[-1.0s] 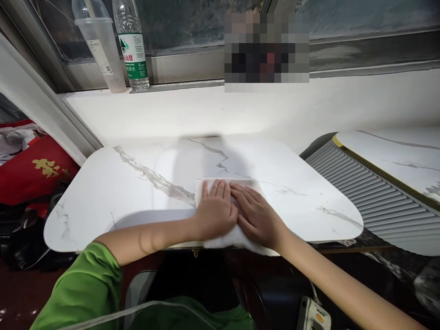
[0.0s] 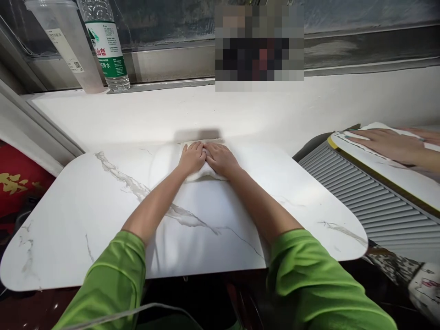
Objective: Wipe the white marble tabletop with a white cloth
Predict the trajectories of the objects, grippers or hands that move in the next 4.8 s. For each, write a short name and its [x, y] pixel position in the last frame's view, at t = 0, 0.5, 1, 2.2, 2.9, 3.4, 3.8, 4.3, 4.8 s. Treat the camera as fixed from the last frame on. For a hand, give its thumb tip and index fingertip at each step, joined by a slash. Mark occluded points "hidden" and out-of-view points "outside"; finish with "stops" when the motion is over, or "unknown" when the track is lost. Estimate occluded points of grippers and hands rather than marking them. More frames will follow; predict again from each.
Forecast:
white cloth: [206, 161] [187, 233] [180, 175] [152, 242] [150, 163] [98, 227] [54, 240] [110, 174] [112, 215]
left hand: [202, 151]/[204, 146] [186, 218]/[189, 199] [176, 166]/[181, 159] [145, 228]/[152, 207] unknown
right hand: [206, 154]/[201, 148] [189, 225]/[186, 203] [180, 170]/[176, 163] [149, 235]/[146, 213] [148, 159]/[147, 154] [92, 224]/[99, 201] [44, 234]/[52, 213] [103, 171]/[105, 164] [110, 212]/[107, 199]

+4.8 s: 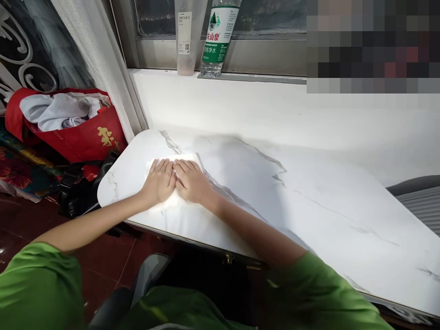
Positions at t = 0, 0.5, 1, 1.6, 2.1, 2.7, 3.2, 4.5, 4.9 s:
white cloth: [173, 182] [187, 178] [202, 149] [226, 204] [235, 171] [247, 179] [309, 227] [252, 215] [249, 191]
left hand: [173, 174]/[173, 163] [186, 169]/[190, 159] [201, 139]/[204, 135] [227, 192]/[229, 179] [236, 160]/[238, 154] [250, 167]/[248, 157] [323, 218]/[313, 198] [258, 204]/[261, 190] [256, 177]/[253, 167]
right hand: [175, 178]/[171, 167] [189, 173]/[187, 161] [205, 142]/[201, 136] [229, 197]/[225, 182] [241, 163]/[233, 158] [254, 171]/[245, 161] [320, 222]/[306, 199] [256, 211]/[256, 191] [264, 180]/[250, 171]

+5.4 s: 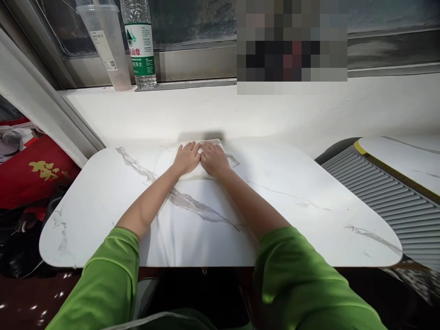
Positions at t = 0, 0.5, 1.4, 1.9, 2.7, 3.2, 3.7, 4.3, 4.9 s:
white cloth: [201, 159] [190, 209] [179, 162] [172, 171] [140, 186] [127, 163] [97, 211] [114, 178] [147, 182]
left hand: [197, 153]/[198, 145] [189, 199]/[192, 183] [175, 156]/[178, 149] [168, 164]/[172, 156] [137, 179]/[142, 168] [122, 157]/[128, 150] [92, 204]/[101, 188] [108, 173]/[114, 163] [142, 177]/[146, 166]
right hand: [203, 153]/[201, 146] [195, 200]/[193, 184] [180, 157]/[177, 151] [173, 165]/[171, 157] [140, 182]/[140, 169] [123, 160]/[126, 151] [90, 210]/[97, 188] [110, 177]/[112, 165] [147, 180]/[145, 167]

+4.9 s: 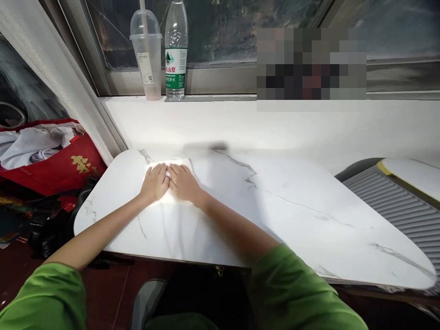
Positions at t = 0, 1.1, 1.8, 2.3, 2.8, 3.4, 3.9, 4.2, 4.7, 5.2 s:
white cloth: [168, 182] [200, 168] [253, 230] [265, 206] [246, 173] [235, 238] [217, 177] [216, 173] [206, 207] [185, 194]
left hand: [165, 176]/[167, 167] [197, 160]/[199, 156] [255, 220]/[248, 197] [273, 196]/[267, 182] [247, 165]/[245, 157] [236, 226]/[235, 205] [215, 170]/[216, 163] [214, 166]/[215, 162] [203, 199]/[207, 187] [182, 186]/[185, 175]
right hand: [169, 179]/[167, 168] [203, 161]/[195, 155] [257, 222]/[243, 201] [276, 199]/[260, 184] [252, 167]/[242, 160] [241, 230]/[231, 208] [220, 172]/[212, 164] [219, 168]/[213, 161] [208, 204]/[204, 189] [187, 189]/[182, 179]

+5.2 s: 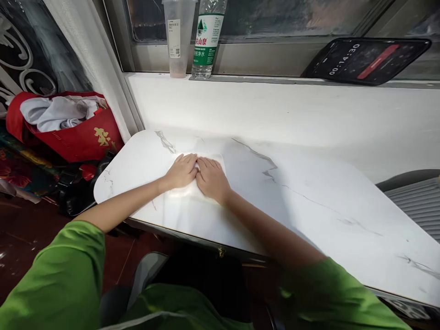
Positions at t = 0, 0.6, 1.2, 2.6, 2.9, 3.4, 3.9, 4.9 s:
white cloth: [196, 176] [193, 162] [126, 190] [192, 197] [199, 211] [204, 186] [215, 157] [298, 197]
left hand: [194, 168]/[199, 158] [192, 157]/[199, 150] [122, 182]/[131, 169] [191, 185]/[195, 173] [199, 200]/[203, 185] [204, 179]/[208, 167] [215, 149]/[218, 145] [308, 189]/[301, 176]
right hand: [199, 171]/[195, 162] [194, 160]/[194, 151] [119, 188]/[127, 169] [194, 190]/[192, 176] [203, 206]/[198, 188] [209, 183]/[204, 171] [219, 153]/[215, 145] [310, 195]/[297, 180]

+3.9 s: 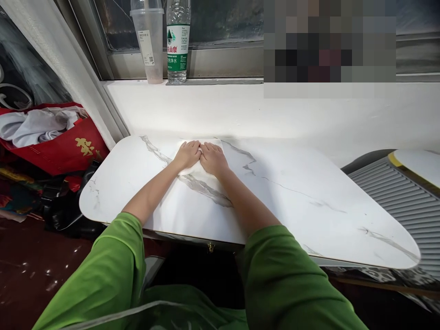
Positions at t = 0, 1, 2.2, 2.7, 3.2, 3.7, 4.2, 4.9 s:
white cloth: [199, 158] [274, 188] [234, 194] [223, 198] [209, 151] [197, 186] [184, 184] [180, 155]
left hand: [198, 150]/[201, 146] [281, 179]/[275, 169] [235, 186]/[237, 174] [223, 190]/[227, 177] [207, 144]/[211, 141] [197, 177]/[203, 167] [183, 177]/[187, 166] [177, 150]/[182, 144]
right hand: [202, 154]/[198, 147] [283, 185]/[273, 172] [238, 190]/[236, 176] [227, 194]/[224, 179] [211, 147]/[209, 141] [200, 181]/[200, 168] [186, 180]/[185, 169] [179, 153]/[180, 147]

